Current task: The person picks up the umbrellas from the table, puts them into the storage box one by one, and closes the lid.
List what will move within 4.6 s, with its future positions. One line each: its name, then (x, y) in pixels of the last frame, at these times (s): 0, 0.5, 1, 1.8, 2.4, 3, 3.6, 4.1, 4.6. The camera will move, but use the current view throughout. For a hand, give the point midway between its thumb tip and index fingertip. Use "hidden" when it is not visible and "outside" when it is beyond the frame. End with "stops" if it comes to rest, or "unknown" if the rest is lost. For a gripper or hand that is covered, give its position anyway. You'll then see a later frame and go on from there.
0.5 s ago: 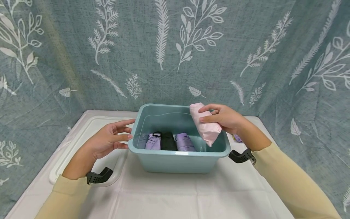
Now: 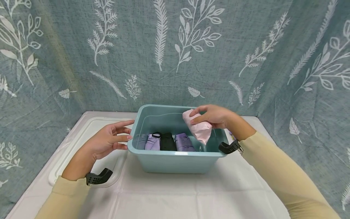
pink folded umbrella: (197, 126) (193, 133) (193, 138) (193, 141) (198, 143) stops
right hand: (183, 120) (179, 127) (179, 135) (182, 141) (185, 139) (185, 134) (188, 124) (198, 113) (215, 106)

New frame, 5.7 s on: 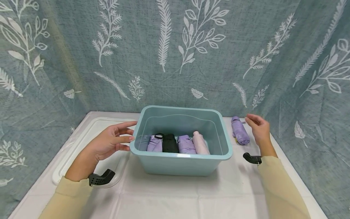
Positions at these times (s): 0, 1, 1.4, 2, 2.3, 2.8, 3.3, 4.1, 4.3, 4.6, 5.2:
right hand: (237, 116) (229, 125) (228, 126) (227, 127) (227, 127) (227, 127) (226, 128) (228, 129) (228, 126) stops

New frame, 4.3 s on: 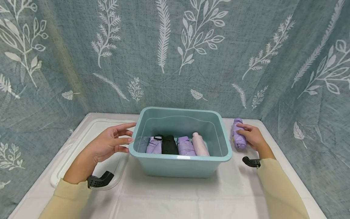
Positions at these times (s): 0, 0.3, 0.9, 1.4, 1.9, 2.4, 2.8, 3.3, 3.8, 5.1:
purple folded umbrella with yellow tag: (239, 134) (239, 133) (239, 132) (239, 131) (239, 128) (236, 126) (231, 124) (217, 120) (206, 114) (200, 130)
right hand: (227, 127) (227, 127) (227, 127) (227, 126) (228, 123) (225, 120) (220, 117) (207, 112) (195, 107) (186, 124)

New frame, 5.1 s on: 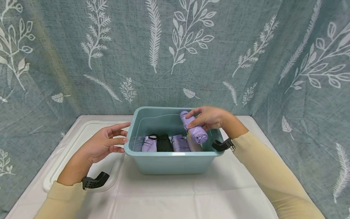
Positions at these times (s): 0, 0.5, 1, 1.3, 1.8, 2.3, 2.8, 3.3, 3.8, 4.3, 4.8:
purple folded umbrella with yellow tag: (194, 127) (193, 132) (197, 136) (199, 138) (201, 139) stops
left hand: (125, 131) (125, 132) (125, 132) (125, 131) (124, 131) (125, 131) (125, 131) (125, 131) (124, 131) (121, 132) (109, 134)
right hand: (179, 123) (177, 128) (180, 131) (182, 132) (183, 134) (184, 135) (189, 137) (187, 131) (187, 128) (192, 125) (204, 131)

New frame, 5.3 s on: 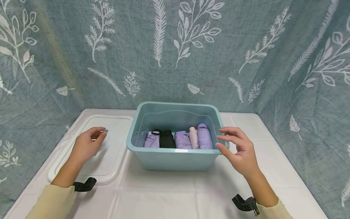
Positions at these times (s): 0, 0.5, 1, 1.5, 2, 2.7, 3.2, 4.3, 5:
left hand: (102, 130) (98, 129) (97, 132) (97, 134) (100, 137) (99, 140) (100, 140) (98, 138) (95, 134)
right hand: (209, 141) (209, 152) stops

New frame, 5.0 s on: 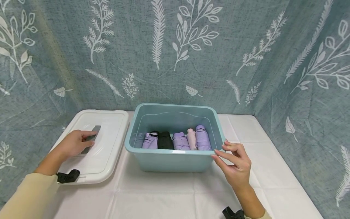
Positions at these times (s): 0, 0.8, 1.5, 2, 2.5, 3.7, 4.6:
white box lid with gray handle: (91, 142) (91, 130) (93, 111) (105, 103) (123, 99) (164, 110) (173, 119)
left hand: (93, 136) (91, 125) (94, 107) (105, 99) (121, 95) (159, 106) (168, 117)

